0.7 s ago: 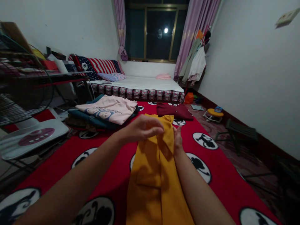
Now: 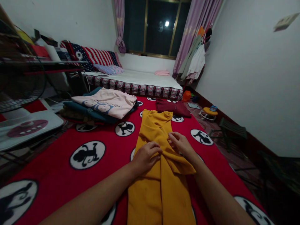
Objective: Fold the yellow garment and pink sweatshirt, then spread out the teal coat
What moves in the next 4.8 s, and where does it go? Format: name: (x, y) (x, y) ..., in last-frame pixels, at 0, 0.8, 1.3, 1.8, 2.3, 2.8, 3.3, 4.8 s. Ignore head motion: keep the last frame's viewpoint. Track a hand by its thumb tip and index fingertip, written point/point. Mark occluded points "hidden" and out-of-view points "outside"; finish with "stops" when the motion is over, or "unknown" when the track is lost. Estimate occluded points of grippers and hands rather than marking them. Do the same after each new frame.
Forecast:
yellow garment: (158, 164) (156, 155) (156, 152) (156, 152) (156, 155) (154, 157) (157, 158) (157, 160)
left hand: (159, 157)/(163, 154) (141, 136)/(145, 130) (144, 136)/(144, 132) (147, 137)/(149, 138) (143, 135)/(145, 134) (144, 135)/(145, 134) (142, 137)/(147, 136) (152, 140)/(149, 144)
right hand: (168, 135)/(167, 136) (165, 142)/(167, 148) (157, 118)/(158, 119) unknown

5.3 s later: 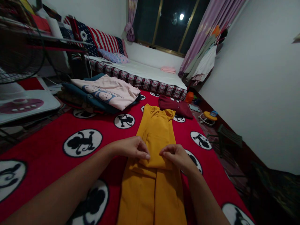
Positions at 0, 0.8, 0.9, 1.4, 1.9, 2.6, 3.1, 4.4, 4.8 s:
yellow garment: (155, 156) (155, 157) (155, 160) (157, 157) (157, 157) (156, 159) (155, 158) (155, 142) (154, 144)
left hand: (150, 158)/(148, 162) (151, 175)/(149, 177) (162, 151)/(164, 153) (164, 137)/(163, 127) (165, 137)/(163, 127) (129, 150)/(144, 151) (131, 174)/(143, 183) (145, 125)/(145, 122) (152, 132)/(156, 125)
right hand: (163, 154)/(160, 155) (162, 153)/(160, 152) (163, 145)/(163, 143) (167, 131)/(166, 130) (162, 121)/(162, 115) (183, 173)/(173, 158) (169, 189)/(158, 182) (170, 124)/(170, 118) (160, 126)/(158, 118)

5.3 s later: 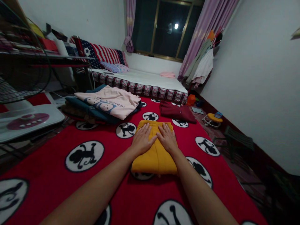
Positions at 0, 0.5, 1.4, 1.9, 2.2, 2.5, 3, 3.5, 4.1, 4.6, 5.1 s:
yellow garment: (155, 152) (154, 149) (154, 151) (154, 149) (154, 151) (154, 149) (170, 111) (159, 139) (158, 138) (163, 133) (163, 135)
left hand: (156, 136)/(151, 127) (142, 127)/(139, 120) (151, 134)/(150, 133) (134, 122)/(135, 122) (152, 135)/(151, 128) (143, 129)/(140, 120) (148, 108)/(135, 89) (134, 145)/(142, 149) (142, 134)/(141, 131) (141, 142)/(141, 137) (131, 135)/(132, 130)
right hand: (158, 133)/(159, 126) (163, 132)/(161, 129) (163, 132)/(160, 131) (164, 131)/(161, 130) (165, 132)/(162, 128) (168, 132)/(173, 125) (190, 114)/(197, 105) (175, 143)/(174, 144) (163, 146)/(168, 154) (147, 138)/(152, 133) (150, 139)/(147, 140)

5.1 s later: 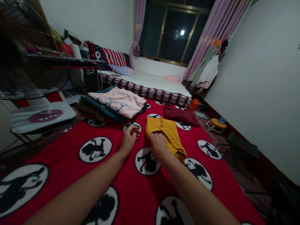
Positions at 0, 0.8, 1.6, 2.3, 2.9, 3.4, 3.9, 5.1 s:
yellow garment: (166, 136) (186, 179) (168, 141) (171, 147) (178, 144) (191, 102) hidden (177, 111)
left hand: (136, 133)/(138, 129) (173, 158)/(170, 152) (156, 142)/(155, 137) (163, 159)/(167, 151) (161, 136)/(164, 138) (160, 144)/(163, 139) stops
right hand: (154, 138)/(152, 139) (212, 181)/(209, 180) (181, 148)/(181, 143) (181, 141)/(182, 139) (181, 140)/(179, 143) (194, 98)/(194, 99) unknown

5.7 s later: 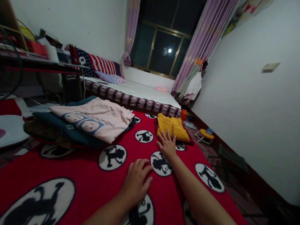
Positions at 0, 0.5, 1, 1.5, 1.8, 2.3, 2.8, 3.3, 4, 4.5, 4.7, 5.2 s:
pink sweatshirt: (98, 119) (98, 119) (103, 118) (110, 123) (103, 197) (104, 212) outside (143, 217) (146, 218) (147, 224) outside (157, 216)
left hand: (150, 177)/(155, 170) (142, 166)/(148, 164) (94, 119)/(87, 115) (97, 139)/(93, 138) outside (89, 182)/(84, 156) (127, 170)/(131, 159) (121, 172)/(123, 164) (86, 154)/(86, 157) (139, 204)/(147, 172) (123, 194)/(133, 172) (67, 182)/(84, 159)
right hand: (157, 142)/(158, 135) (150, 168)/(151, 157) (151, 167)/(151, 158) (160, 161)/(158, 157) (170, 163)/(163, 154) (135, 205)/(131, 191) outside (163, 190)/(162, 178) (200, 184)/(200, 182) (157, 200)/(160, 186) (173, 197)/(174, 204) (231, 210)/(239, 194)

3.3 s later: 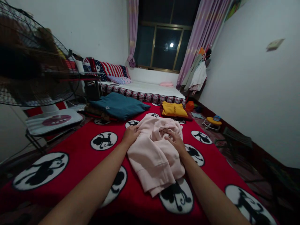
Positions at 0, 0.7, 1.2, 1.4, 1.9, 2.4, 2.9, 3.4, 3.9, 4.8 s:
pink sweatshirt: (155, 150) (156, 147) (157, 150) (158, 150) (162, 146) (159, 145) (146, 154) (149, 157) (156, 144) (153, 135)
left hand: (140, 130)/(140, 127) (120, 119)/(119, 121) (152, 142)/(155, 128) (142, 137)/(147, 127) (115, 127)/(120, 118) (140, 153)/(147, 154) (115, 140)/(123, 140) (147, 124)/(141, 118) (142, 105)/(142, 94) (102, 129)/(102, 130)
right hand: (165, 136)/(165, 132) (188, 132)/(189, 132) (162, 140)/(164, 136) (171, 136)/(172, 140) (205, 140)/(211, 132) (187, 150)/(181, 142) (174, 135)/(174, 136) (172, 133)/(180, 125) (183, 110)/(184, 105) (189, 168)/(184, 168)

